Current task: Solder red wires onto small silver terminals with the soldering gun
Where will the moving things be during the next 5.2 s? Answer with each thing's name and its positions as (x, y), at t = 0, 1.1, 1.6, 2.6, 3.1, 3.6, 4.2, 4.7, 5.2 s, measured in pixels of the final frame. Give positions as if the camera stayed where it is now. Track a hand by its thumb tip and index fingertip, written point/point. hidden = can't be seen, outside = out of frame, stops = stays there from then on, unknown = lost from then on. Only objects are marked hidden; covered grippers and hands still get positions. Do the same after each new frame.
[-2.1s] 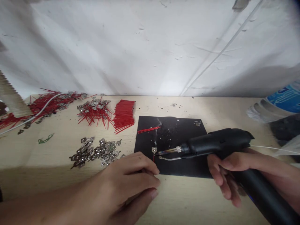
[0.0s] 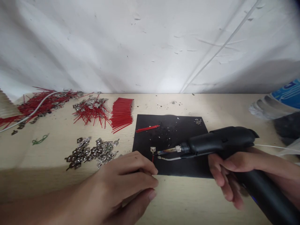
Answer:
small silver terminal: hidden hidden hidden hidden hidden hidden hidden (118, 141) (129, 140)
left hand: (149, 185)/(161, 199) (148, 184)/(161, 196) (149, 184)/(161, 197) (152, 194)/(164, 200) (115, 134)/(120, 142) (115, 134)/(119, 141) (110, 135)/(116, 148) (113, 138)/(114, 148) (122, 137)/(127, 150)
right hand: (213, 159)/(222, 179) (216, 159)/(221, 173) (218, 159)/(221, 174) (215, 152)/(204, 165) (217, 148)/(202, 158) stops

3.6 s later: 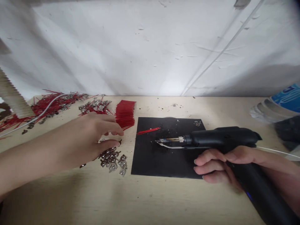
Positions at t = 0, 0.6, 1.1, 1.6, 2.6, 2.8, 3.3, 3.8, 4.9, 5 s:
small silver terminal: hidden hidden (121, 142) (131, 141) (153, 148) stops
short red wire: hidden hidden hidden hidden hidden hidden (150, 129) (144, 137) (148, 137) (148, 143)
left hand: (118, 135)/(122, 142) (113, 136)/(119, 148) (116, 139)/(117, 149) (125, 138)/(129, 150) (144, 142)/(151, 150) (143, 132)/(145, 137) (140, 125)/(140, 135) (141, 148)/(150, 154) (146, 151)/(153, 154) (148, 157)/(155, 162)

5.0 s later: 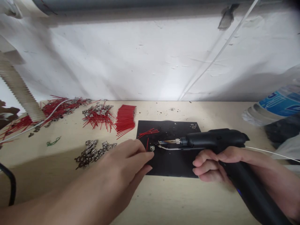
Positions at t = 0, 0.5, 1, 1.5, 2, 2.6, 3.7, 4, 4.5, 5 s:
short red wire: (148, 144) (150, 157) (153, 161) (152, 158) (152, 155) stops
left hand: (147, 157)/(154, 162) (155, 183)/(161, 182) (177, 200)/(176, 186) (156, 183)/(163, 186) (158, 175)/(163, 184) (157, 175)/(165, 183) (157, 177)/(164, 185) (157, 173)/(164, 180) stops
right hand: (208, 151)/(197, 160) (210, 151)/(199, 161) (208, 155)/(198, 167) (204, 157)/(196, 167) (204, 157)/(196, 168) (203, 157)/(197, 168) (204, 156)/(196, 167) (203, 156)/(197, 169) (204, 155)/(196, 167) (204, 155)/(196, 167)

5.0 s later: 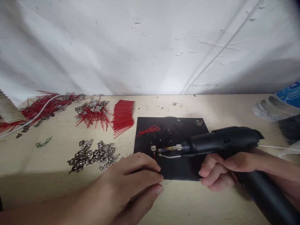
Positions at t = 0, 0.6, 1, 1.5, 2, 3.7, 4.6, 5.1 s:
small silver terminal: (153, 148) (153, 148) (153, 148) (153, 148) (153, 148) (125, 114) hidden hidden
short red wire: (154, 157) (154, 156) (154, 156) (154, 156) (154, 156) (130, 126) hidden hidden
left hand: (160, 179)/(167, 187) (159, 179)/(166, 189) (159, 176)/(168, 187) (159, 180)/(168, 190) (158, 179)/(167, 187) (124, 142)/(136, 144) (109, 111)/(111, 121) unknown

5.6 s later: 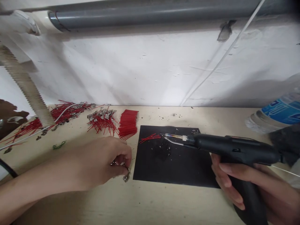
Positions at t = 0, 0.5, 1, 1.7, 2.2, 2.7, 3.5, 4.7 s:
black soldering gun: (237, 152) (237, 149) (237, 147) (236, 147) (236, 147) (225, 151) (221, 151) (219, 150)
small silver terminal: (128, 169) (136, 155) (141, 153) (155, 154) stops
short red wire: hidden hidden hidden hidden (151, 137) (150, 137) (149, 133) (155, 164)
left hand: (123, 169)/(124, 178) (138, 155)/(134, 164) (146, 156)/(141, 164) (151, 151)/(156, 158) (145, 140)/(149, 146) (142, 134)/(143, 143) (138, 128)/(139, 138) (176, 197)/(174, 171)
right hand: (215, 164)/(213, 169) (215, 158)/(211, 163) (218, 157)/(213, 161) (215, 159)/(211, 162) (219, 158)/(214, 164) (218, 162)/(216, 173) (210, 163)/(212, 177) (205, 158)/(208, 169)

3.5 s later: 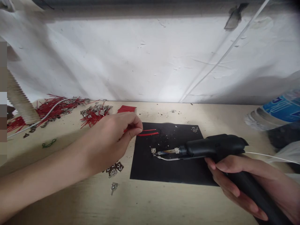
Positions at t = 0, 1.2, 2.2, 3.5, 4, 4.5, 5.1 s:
short red wire: (147, 131) (153, 163) (153, 161) (153, 159) stops
left hand: (135, 125)/(136, 136) (175, 198)/(173, 170) (152, 184)/(159, 186) (188, 213)/(180, 182) (147, 173)/(160, 176) (146, 173)/(159, 178) (149, 176)/(162, 176)
right hand: (211, 161)/(211, 174) (206, 157)/(207, 166) (209, 155)/(213, 172) (210, 156)/(216, 177) (205, 156)/(213, 173) stops

